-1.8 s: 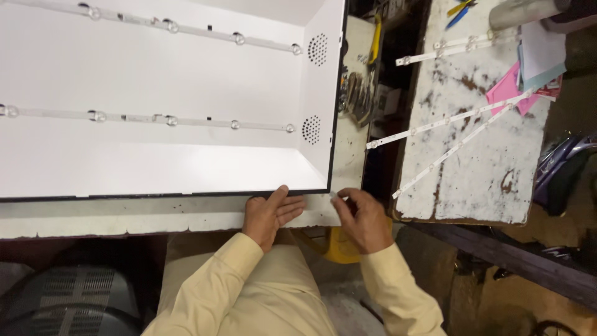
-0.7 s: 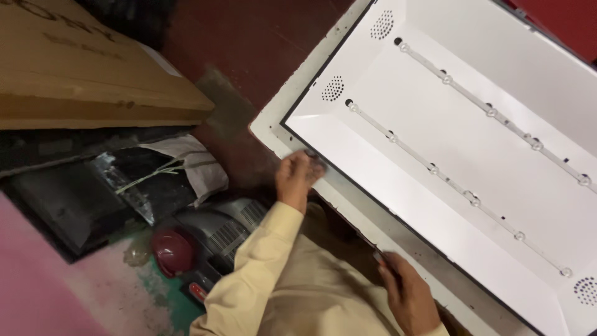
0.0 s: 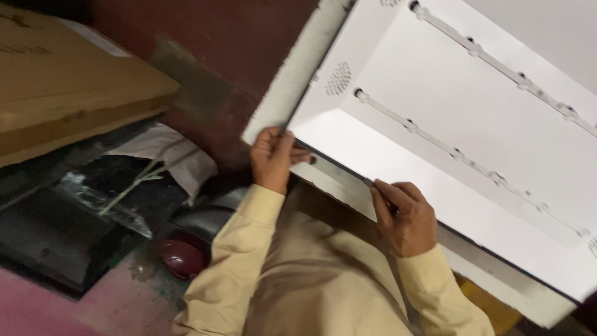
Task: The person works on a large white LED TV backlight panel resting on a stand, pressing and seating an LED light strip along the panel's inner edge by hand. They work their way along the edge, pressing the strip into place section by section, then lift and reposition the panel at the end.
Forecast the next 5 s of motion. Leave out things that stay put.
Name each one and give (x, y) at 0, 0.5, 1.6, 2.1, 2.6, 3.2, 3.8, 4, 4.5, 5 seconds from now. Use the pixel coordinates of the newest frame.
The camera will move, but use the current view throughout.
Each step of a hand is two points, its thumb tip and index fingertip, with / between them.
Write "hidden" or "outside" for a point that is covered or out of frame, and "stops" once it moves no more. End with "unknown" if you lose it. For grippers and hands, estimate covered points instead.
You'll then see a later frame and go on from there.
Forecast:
white LED TV backlight panel: (471, 121) (484, 129) (482, 129) (484, 125) (484, 126) (483, 126) (483, 127) (481, 127) (441, 143) (441, 143)
small orange-handled blade cutter: (373, 186) (379, 187) (370, 182) (377, 183) (357, 196) (361, 199) (366, 202) (390, 220) hidden hidden
left hand: (292, 124)/(291, 122) (329, 159)/(338, 166) (330, 156)/(340, 162) (330, 156)/(342, 161) (330, 157)/(342, 160) (332, 155)/(344, 161) (330, 155)/(344, 160) (329, 156)/(340, 160) (280, 239)/(271, 240) (303, 230)/(302, 229)
right hand: (374, 193)/(377, 183) (383, 191)/(383, 186) (372, 184)/(373, 183) (380, 184)/(380, 179) (353, 191)/(349, 164) (355, 189)/(367, 179) (359, 197)/(361, 171) (381, 205)/(386, 203) (363, 289)/(363, 282) (376, 282)/(373, 281)

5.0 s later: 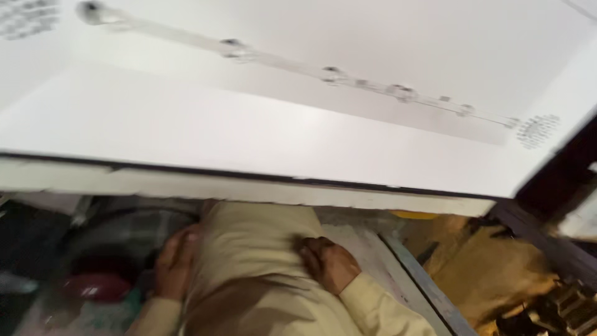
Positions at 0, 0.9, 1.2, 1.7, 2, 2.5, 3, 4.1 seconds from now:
white LED TV backlight panel: (308, 84) (358, 62) (360, 61) (369, 65) (381, 63) (388, 65) (407, 67) hidden
small orange-handled blade cutter: hidden (352, 256) (400, 234) (405, 189) (388, 185) (357, 182) (377, 217) outside
left hand: (195, 222)/(200, 217) (334, 209)/(324, 169) (364, 245)/(369, 232) (336, 174)/(345, 178) (338, 172)/(347, 176) (339, 172)/(352, 173) (329, 168)/(324, 162) outside
right hand: (300, 248)/(300, 243) (343, 256)/(340, 251) (403, 239)/(401, 223) (412, 197)/(415, 188) (396, 192)/(397, 184) (373, 187)/(369, 176) (380, 226)/(382, 213) outside

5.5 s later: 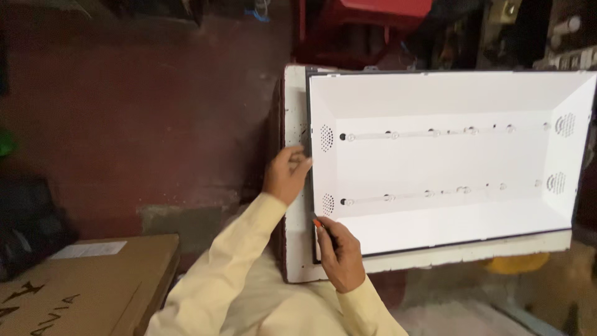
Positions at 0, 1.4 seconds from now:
white LED TV backlight panel: (443, 161) (439, 149)
small orange-handled blade cutter: (317, 223) (330, 228)
left hand: (319, 149)/(310, 136) (318, 132)/(318, 134)
right hand: (314, 220)/(309, 210) (329, 222)/(329, 212)

